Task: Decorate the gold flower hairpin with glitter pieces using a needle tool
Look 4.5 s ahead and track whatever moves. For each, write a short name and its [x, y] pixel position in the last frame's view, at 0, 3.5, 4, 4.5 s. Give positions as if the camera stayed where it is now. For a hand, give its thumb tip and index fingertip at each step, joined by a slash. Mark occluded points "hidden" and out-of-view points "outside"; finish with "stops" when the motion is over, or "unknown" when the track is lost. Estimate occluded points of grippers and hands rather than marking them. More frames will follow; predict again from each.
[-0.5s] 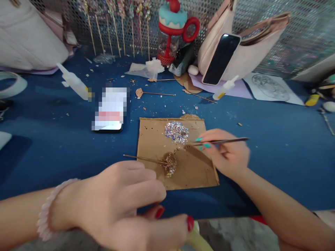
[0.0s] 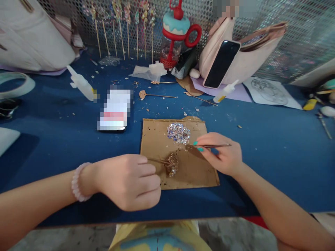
thin metal needle tool: [210, 146] [195, 148] stops
right hand: [200, 145]/[196, 149] [189, 148]/[187, 151] stops

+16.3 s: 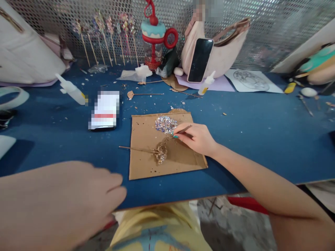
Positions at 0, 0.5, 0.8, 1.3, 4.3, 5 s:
gold flower hairpin: [155, 152] [155, 152] [155, 152] [155, 152] hidden [144, 101]
thin metal needle tool: [181, 132] [181, 132] [181, 131] [182, 130] [197, 106] [192, 109]
right hand: [176, 133]/[172, 136] [176, 132]/[172, 136] [176, 132]/[172, 136] [177, 131]/[173, 136] [187, 108]/[186, 111] [184, 112]/[183, 113]

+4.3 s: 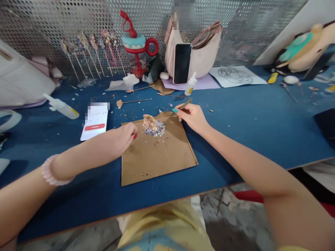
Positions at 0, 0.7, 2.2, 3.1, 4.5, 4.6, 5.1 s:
gold flower hairpin: hidden [130, 109] [135, 130] [139, 132] [144, 134] [144, 135] [143, 138]
thin metal needle tool: [182, 107] [177, 110] [165, 134] [159, 135] [168, 129] stops
right hand: [173, 110]/[173, 112] [170, 114]/[171, 115] [159, 137]/[159, 138] [152, 138]/[153, 140] [162, 132]/[161, 134] stops

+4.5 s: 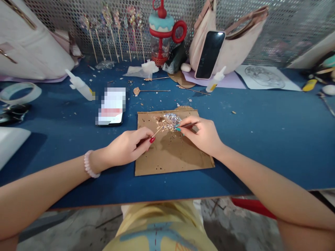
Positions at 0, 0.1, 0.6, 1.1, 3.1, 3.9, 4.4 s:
gold flower hairpin: [162, 127] [162, 127] [160, 131] [160, 132] [155, 149] stops
thin metal needle tool: [186, 125] [186, 125] [187, 124] [192, 121] stops
right hand: [180, 127]/[178, 129] [180, 127]/[178, 129] [182, 126]/[179, 127] [185, 122]/[186, 125] [185, 124]/[183, 127] stops

